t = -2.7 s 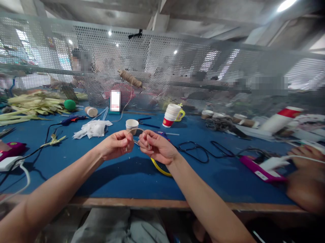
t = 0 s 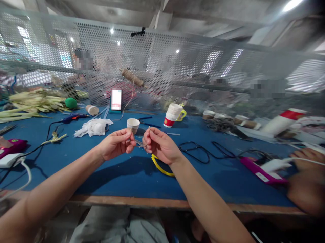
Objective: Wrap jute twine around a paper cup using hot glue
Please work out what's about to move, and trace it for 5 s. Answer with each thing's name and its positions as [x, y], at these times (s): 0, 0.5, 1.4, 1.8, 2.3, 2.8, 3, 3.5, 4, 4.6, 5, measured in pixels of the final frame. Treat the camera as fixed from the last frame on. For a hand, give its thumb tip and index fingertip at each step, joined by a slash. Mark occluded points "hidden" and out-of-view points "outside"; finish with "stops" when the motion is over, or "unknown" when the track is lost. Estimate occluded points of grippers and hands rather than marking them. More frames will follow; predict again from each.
short piece of jute twine: [138, 144] [138, 142] [139, 138] [139, 139] [136, 141] [138, 132] [138, 131] [137, 120] [136, 110] [134, 113] [134, 114]
left hand: [133, 133]/[131, 140] [130, 132]/[130, 132] [132, 132]/[133, 135] [133, 132]/[134, 137] [131, 130]/[134, 135] [132, 133]/[135, 141] [132, 134]/[133, 139] [131, 125]/[130, 130] [130, 116]/[131, 116] [128, 119]/[129, 119] [128, 119]/[129, 120]
right hand: [149, 133]/[148, 136] [152, 129]/[151, 135] [149, 129]/[145, 135] [146, 132]/[144, 136] [149, 128]/[143, 128] [144, 131]/[144, 136] [144, 131]/[144, 135] [142, 128]/[145, 130] [141, 116]/[140, 116] [139, 118]/[138, 119] [139, 120]/[138, 120]

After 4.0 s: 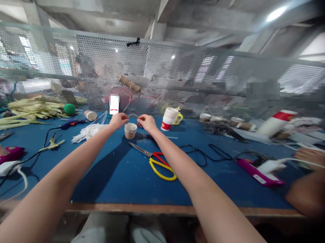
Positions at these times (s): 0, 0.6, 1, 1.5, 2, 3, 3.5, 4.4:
short piece of jute twine: [133, 115] [131, 118] [131, 119] [135, 115] [139, 130] [145, 141] [146, 139] [132, 120]
small twine-wrapped paper cup: [131, 131] [131, 131] [131, 131] [131, 128] [127, 152] [129, 157] [134, 149] [129, 132]
left hand: [128, 121]/[128, 121] [126, 123]/[126, 124] [126, 124]/[126, 125] [134, 130]/[128, 116] [122, 157]/[136, 144] [127, 169]/[141, 155] [140, 164]/[139, 141] [136, 138]/[132, 128]
right hand: [138, 120]/[137, 120] [136, 123]/[136, 123] [136, 125]/[135, 125] [140, 124]/[140, 124] [144, 134]/[141, 134] [135, 143]/[135, 146] [138, 140]/[140, 141] [138, 133]/[136, 132]

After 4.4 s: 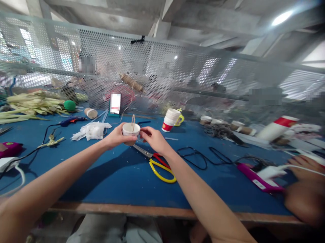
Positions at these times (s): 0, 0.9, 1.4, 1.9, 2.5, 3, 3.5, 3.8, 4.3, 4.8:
short piece of jute twine: [134, 120] [152, 131] [152, 134] [151, 134] [147, 135] [141, 137] [132, 132] [133, 130] [126, 133] [129, 133]
left hand: [137, 139]/[133, 128] [131, 135]/[125, 125] [130, 143]/[125, 129] [65, 199]/[66, 201] [88, 155]/[85, 153] [141, 139]/[142, 139] [131, 128]/[131, 133] [132, 131]/[131, 134] [128, 136]/[127, 136] [129, 137]/[128, 138]
right hand: [139, 133]/[138, 132] [152, 126]/[154, 130] [153, 129]/[154, 132] [151, 128]/[152, 131] [149, 129]/[150, 132] [145, 132]/[143, 137] unknown

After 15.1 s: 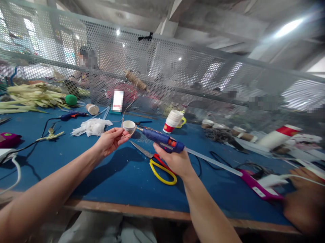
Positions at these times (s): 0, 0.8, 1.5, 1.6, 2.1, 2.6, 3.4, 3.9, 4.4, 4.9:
short piece of jute twine: [128, 134] [128, 134] [129, 135] [130, 136] [131, 142] [127, 143] [132, 124] [139, 120] [134, 111] [130, 113]
left hand: [121, 130]/[123, 130] [121, 130]/[123, 131] [121, 130]/[123, 131] [122, 130]/[123, 131] [126, 132]/[125, 133] [128, 133]/[124, 134] [132, 126]/[134, 128] [136, 121]/[138, 123] [127, 115]/[126, 116] [125, 117]/[124, 119]
right hand: [155, 145]/[158, 149] [154, 145]/[158, 148] [156, 143]/[159, 151] [156, 143]/[158, 149] [155, 148]/[160, 155] [157, 147]/[160, 152] [156, 136]/[162, 140] [139, 123]/[139, 124] [139, 116]/[138, 117] [135, 118]/[133, 120]

